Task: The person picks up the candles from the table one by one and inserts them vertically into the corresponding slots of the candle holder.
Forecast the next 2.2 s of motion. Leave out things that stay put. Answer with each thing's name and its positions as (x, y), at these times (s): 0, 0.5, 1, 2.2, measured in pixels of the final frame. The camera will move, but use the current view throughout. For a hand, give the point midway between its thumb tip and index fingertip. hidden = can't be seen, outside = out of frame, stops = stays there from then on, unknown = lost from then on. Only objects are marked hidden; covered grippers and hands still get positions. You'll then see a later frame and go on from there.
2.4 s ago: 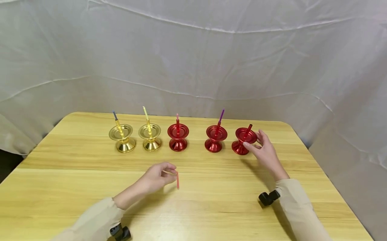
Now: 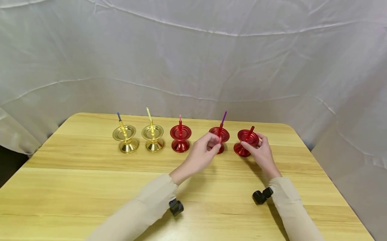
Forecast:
thin red candle: (219, 141) (243, 119) (256, 117) (256, 119)
left hand: (222, 143) (246, 121) (259, 114) (259, 118)

